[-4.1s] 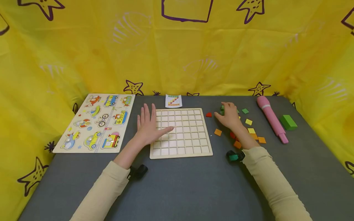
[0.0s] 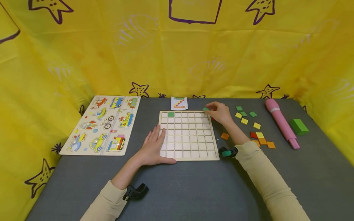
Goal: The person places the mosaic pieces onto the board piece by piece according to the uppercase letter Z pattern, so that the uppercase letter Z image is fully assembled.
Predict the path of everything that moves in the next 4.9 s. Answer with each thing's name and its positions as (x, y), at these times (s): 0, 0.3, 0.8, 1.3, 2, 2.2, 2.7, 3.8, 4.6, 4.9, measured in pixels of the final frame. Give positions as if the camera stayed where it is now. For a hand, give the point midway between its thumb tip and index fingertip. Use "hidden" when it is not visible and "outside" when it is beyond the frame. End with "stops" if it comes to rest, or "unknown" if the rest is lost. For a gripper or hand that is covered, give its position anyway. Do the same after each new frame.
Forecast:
green square tile: (206, 109) (187, 113) (178, 114) stops
green square tile: (239, 108) (239, 108) (239, 108) (239, 108) (237, 108) (232, 109) (227, 109) (185, 115) stops
right hand: (204, 109) (185, 114) (176, 114) (187, 110) (233, 107) (231, 108) (227, 107) (183, 114) (206, 108) (230, 109)

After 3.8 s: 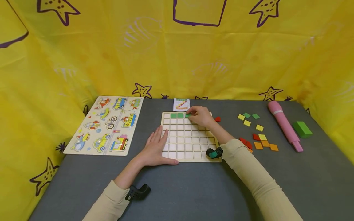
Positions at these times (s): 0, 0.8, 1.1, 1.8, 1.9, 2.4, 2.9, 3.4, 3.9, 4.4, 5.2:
green square tile: (246, 115) (246, 115) (245, 114) (244, 114) (241, 113) (214, 114) (195, 116) stops
green square tile: (256, 116) (256, 116) (256, 116) (256, 116) (256, 116) (256, 116) (256, 116) (256, 116) (253, 116) (250, 115) (212, 114)
right hand: (186, 116) (209, 110) (233, 111) (243, 113) (240, 113) (213, 114) (194, 116) (200, 111) (240, 111) (250, 114) (211, 114)

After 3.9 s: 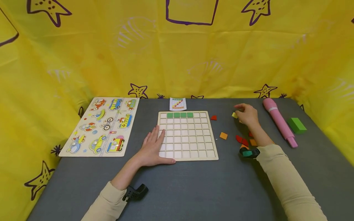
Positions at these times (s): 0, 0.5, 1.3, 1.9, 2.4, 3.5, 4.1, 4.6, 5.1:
green square tile: (248, 113) (245, 113) (207, 113) (196, 114) stops
red quarter-circle tile: (213, 117) (213, 117) hidden hidden (214, 117) (216, 120) (200, 119) (197, 120) (197, 120)
right hand: (236, 109) (245, 112) (207, 112) (196, 112) (212, 116) (214, 121) (197, 121) (196, 119) (205, 115)

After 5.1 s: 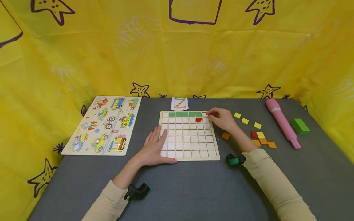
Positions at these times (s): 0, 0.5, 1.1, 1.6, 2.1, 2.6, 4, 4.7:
yellow square tile: (237, 115) (236, 115) (229, 116) (208, 116) (194, 119) stops
red quarter-circle tile: (240, 139) (240, 139) (240, 139) (240, 139) (240, 139) (240, 139) (239, 137) (212, 130)
right hand: (207, 115) (232, 114) (228, 116) (207, 117) (192, 120) (193, 118) (238, 139) (210, 132)

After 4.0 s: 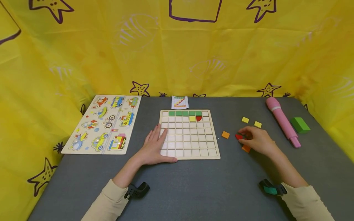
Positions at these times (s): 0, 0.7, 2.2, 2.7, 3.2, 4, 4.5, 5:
red quarter-circle tile: (239, 136) (212, 129) (193, 124) stops
yellow square tile: (245, 120) (245, 120) (245, 120) (240, 119) (235, 119) (225, 120) (205, 123) (188, 124)
right hand: (238, 137) (210, 131) (201, 122) (233, 116) (232, 120) (225, 120) (203, 123) (185, 125)

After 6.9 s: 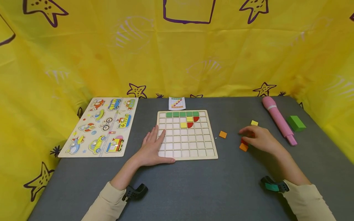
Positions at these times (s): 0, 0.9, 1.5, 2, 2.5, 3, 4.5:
red quarter-circle tile: (244, 141) (238, 137) (235, 136) (223, 132) (192, 132) (184, 131) (183, 131)
right hand: (240, 137) (238, 138) (234, 137) (223, 135) (190, 134) (183, 131) (229, 124)

